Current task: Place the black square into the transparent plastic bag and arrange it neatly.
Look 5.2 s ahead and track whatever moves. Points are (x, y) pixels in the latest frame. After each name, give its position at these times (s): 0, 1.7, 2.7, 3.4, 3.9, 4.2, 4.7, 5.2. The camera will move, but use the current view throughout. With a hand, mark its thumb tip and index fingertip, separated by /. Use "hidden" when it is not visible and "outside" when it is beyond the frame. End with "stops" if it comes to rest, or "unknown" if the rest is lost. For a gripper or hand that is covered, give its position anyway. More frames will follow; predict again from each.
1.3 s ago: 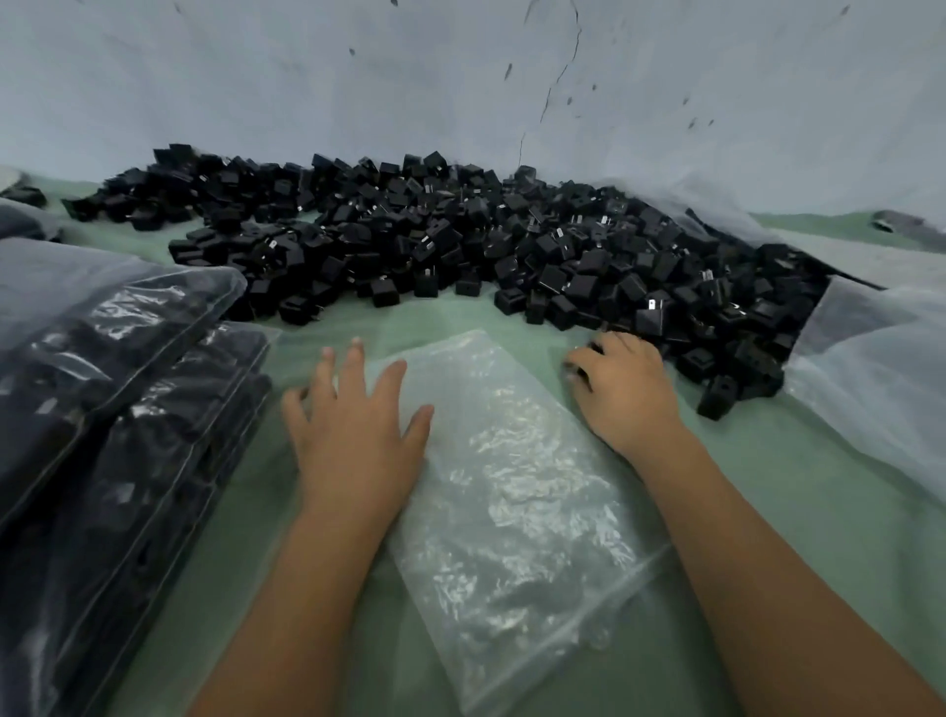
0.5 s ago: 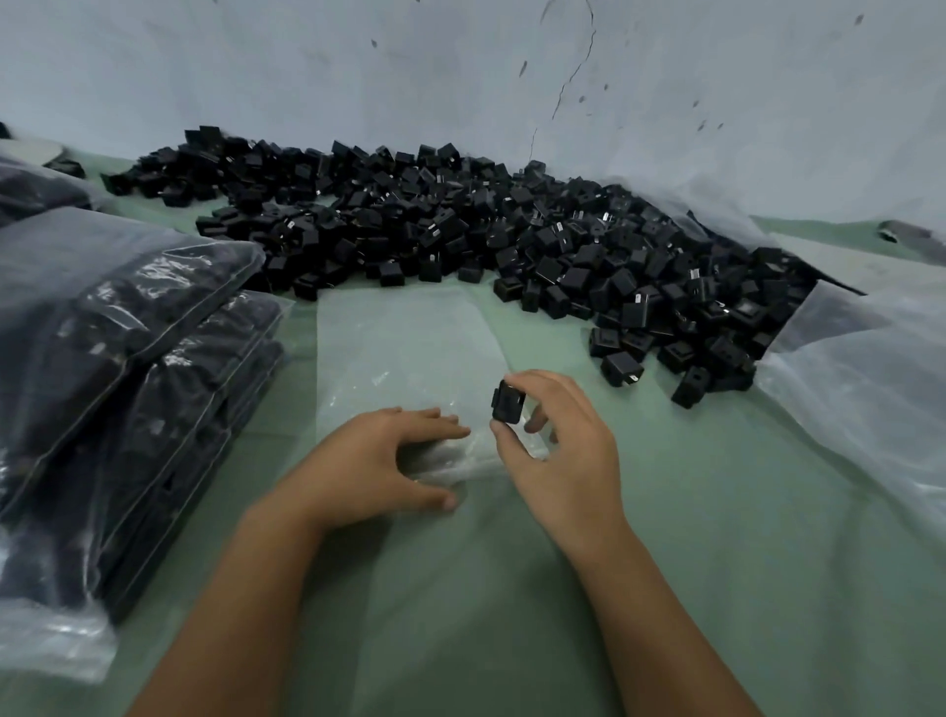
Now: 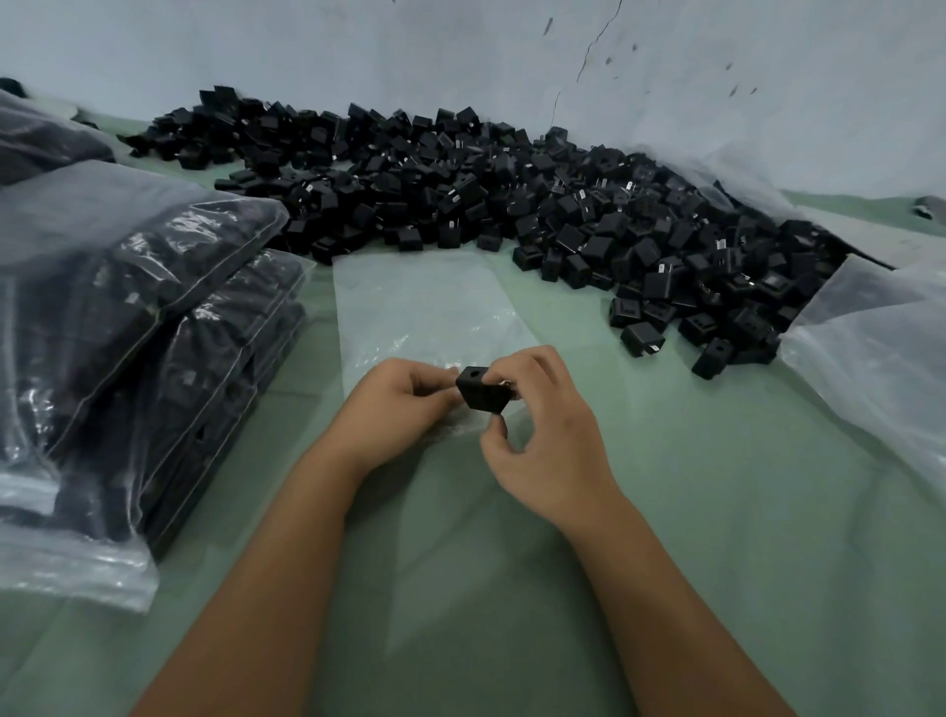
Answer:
transparent zip bag: (426, 333) (496, 324) (470, 322) (469, 337) (475, 310) stops
black cube charger: (482, 389) (408, 320) (370, 272) stops
black cube charger: (641, 339) (641, 339) (641, 339) (626, 319) (510, 370) (512, 382) (501, 372) (493, 368)
left hand: (460, 394)/(483, 398) (539, 390)/(574, 348) (512, 371)/(517, 355) (490, 403)/(514, 374) (450, 340)/(482, 321) (495, 388)/(501, 325) (466, 362)/(500, 315) (460, 357)/(492, 311)
right hand: (491, 419)/(481, 374) (540, 382)/(562, 330) (593, 361)/(570, 363) (610, 346)/(610, 314) (503, 397)/(482, 383) (497, 405)/(481, 385) (486, 406)/(474, 386) (497, 407)/(490, 395)

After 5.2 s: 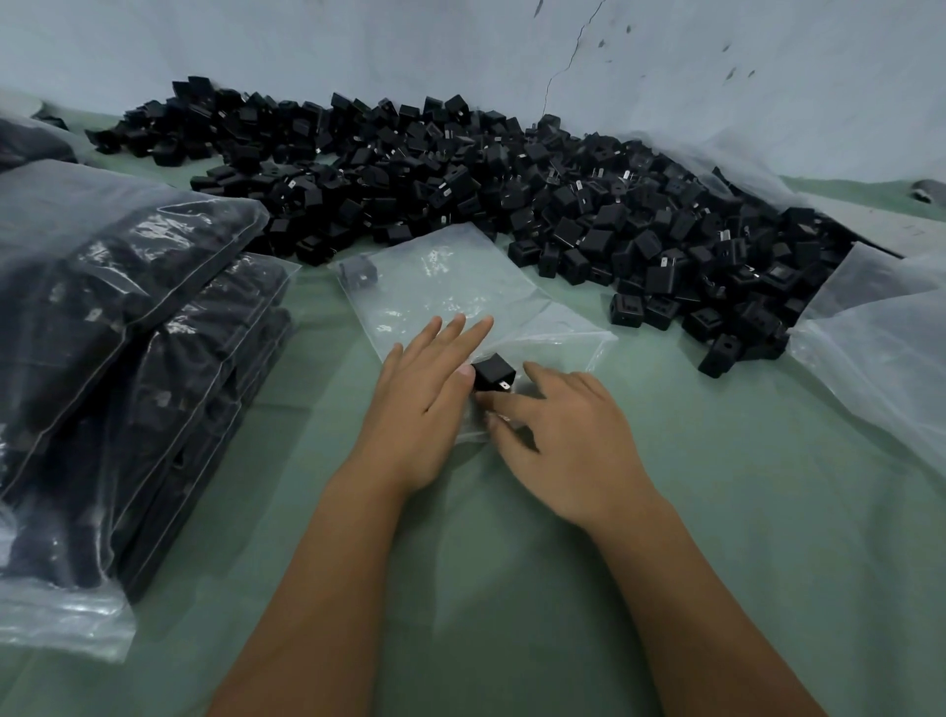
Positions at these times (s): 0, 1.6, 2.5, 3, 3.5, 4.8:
transparent zip bag: (470, 315) (464, 296) (466, 317) (470, 317) (465, 312) (470, 302)
black cube charger: (494, 375) hidden (377, 267) stops
black cube charger: (720, 355) (720, 355) (653, 357) (614, 374) (554, 371) hidden
left hand: (458, 364)/(490, 314) (487, 353)/(517, 301) (501, 397)/(515, 355) (497, 396)/(512, 355) (486, 371)/(501, 342) (501, 357)/(525, 309)

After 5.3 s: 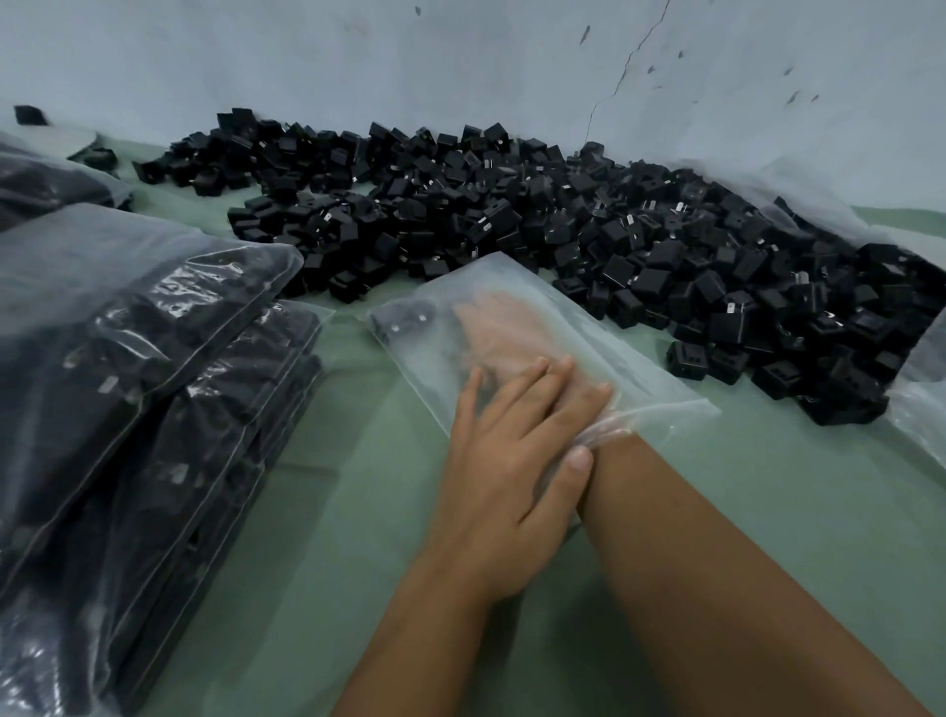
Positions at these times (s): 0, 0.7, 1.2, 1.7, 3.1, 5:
transparent zip bag: (532, 355) (515, 355) (510, 367) (509, 365) (498, 360) (513, 363)
black cube charger: (686, 359) (686, 359) (686, 359) (691, 382) (561, 444) (461, 302)
left hand: (573, 430)/(598, 372) (550, 422)/(573, 369) (554, 439)/(564, 402) (552, 438)/(559, 406) (516, 405)/(535, 385) (572, 427)/(584, 370)

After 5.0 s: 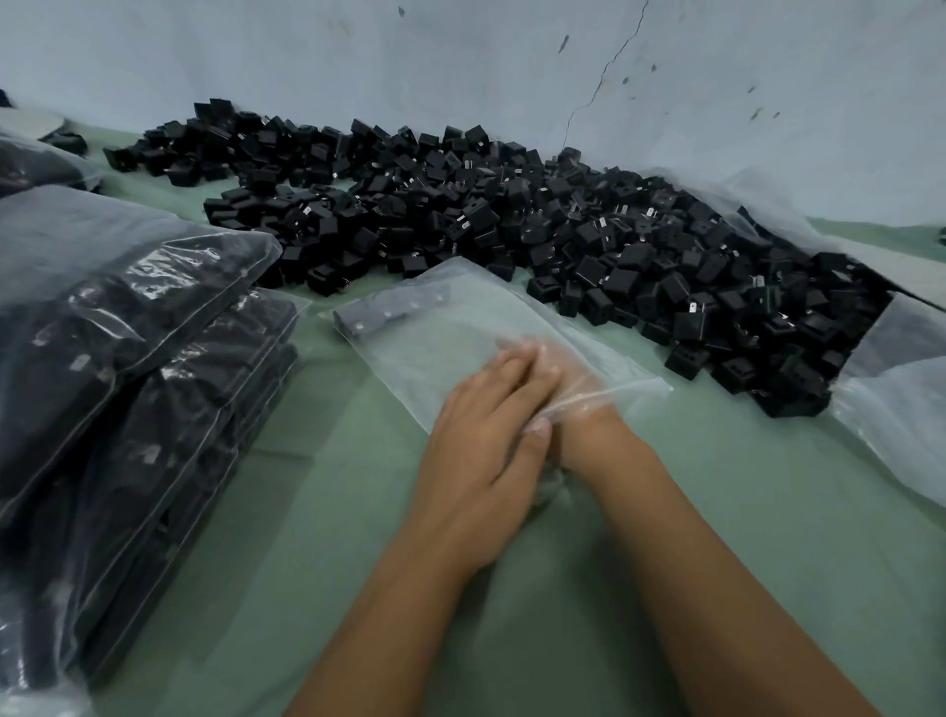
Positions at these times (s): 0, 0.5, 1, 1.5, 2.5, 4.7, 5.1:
transparent zip bag: (488, 355) (485, 373) (488, 369) (487, 371) (488, 366) (492, 355) (501, 376)
black cube charger: (686, 361) (686, 361) (686, 361) (680, 381) (565, 441) (468, 285) (468, 285)
left hand: (541, 413)/(554, 361) (541, 450)/(556, 410) (538, 451)/(560, 415) (540, 452)/(562, 411) (515, 402)/(545, 385) (546, 408)/(561, 367) (537, 422)/(550, 392)
right hand: (515, 383)/(506, 359) (685, 390)/(708, 342) (699, 396)/(715, 345) (678, 391)/(684, 358) (602, 407)/(590, 443) (538, 388)/(526, 386) (744, 388)/(750, 358)

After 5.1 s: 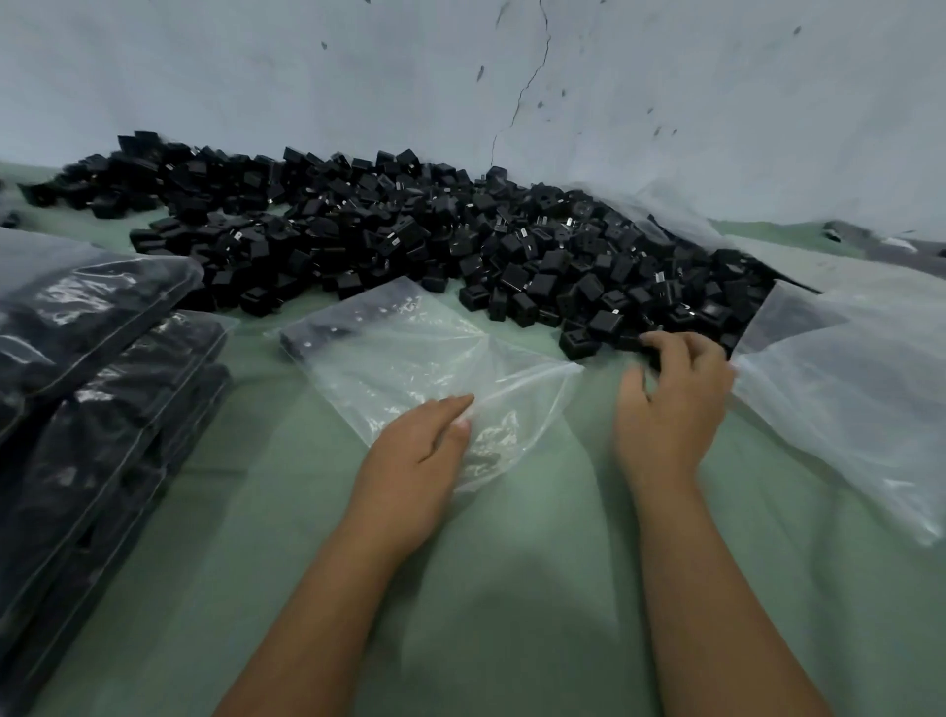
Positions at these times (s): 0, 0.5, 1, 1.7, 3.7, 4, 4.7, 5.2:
transparent zip bag: (426, 377) (424, 377) (422, 377) (414, 363) (406, 361) (409, 360) (413, 374) (400, 364)
black cube charger: (650, 352) (604, 373) (604, 379) (463, 425) hidden (305, 352) stops
black cube charger: hidden hidden (670, 390) (670, 390) (670, 390) (670, 390) (619, 392) (475, 413)
left hand: (460, 416)/(474, 389) (463, 417)/(482, 398) (463, 417)/(481, 401) (430, 392)/(456, 370) (451, 402)/(467, 369) (418, 386)/(444, 353) (418, 396)/(445, 389) (410, 395)/(440, 382)
right hand: (643, 370)/(647, 344) (600, 387)/(603, 345) (596, 393)/(597, 358) (494, 441)/(459, 417) unknown

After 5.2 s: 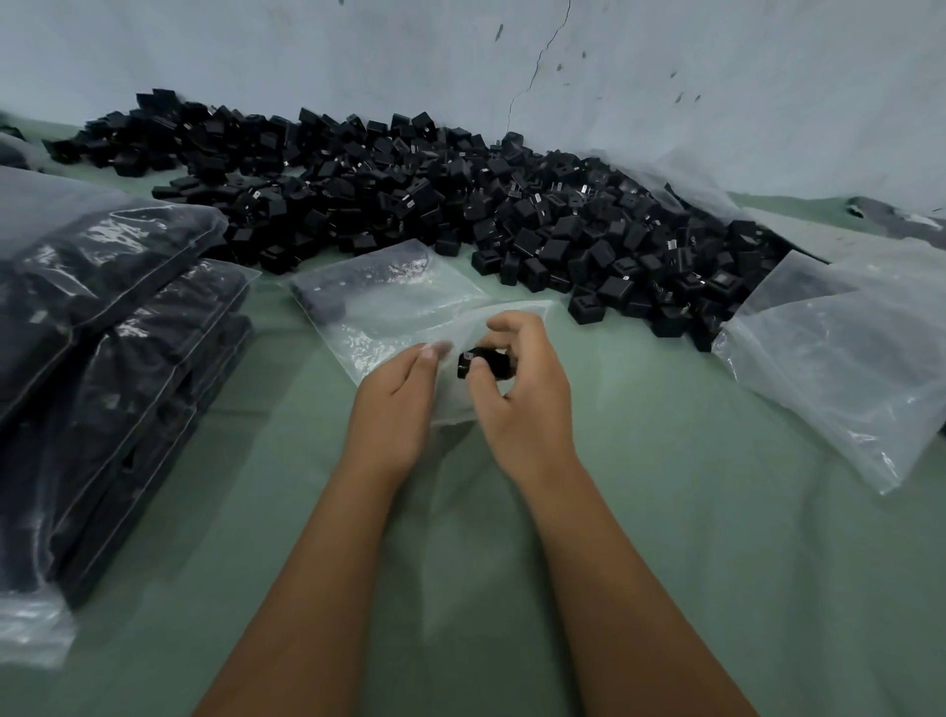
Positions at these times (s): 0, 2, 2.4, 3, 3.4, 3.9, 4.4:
black cube charger: (485, 364) hidden hidden (348, 298) stops
black cube charger: hidden hidden hidden hidden hidden (591, 305) (533, 338)
left hand: (423, 347)/(451, 337) (460, 349)/(478, 316) unknown

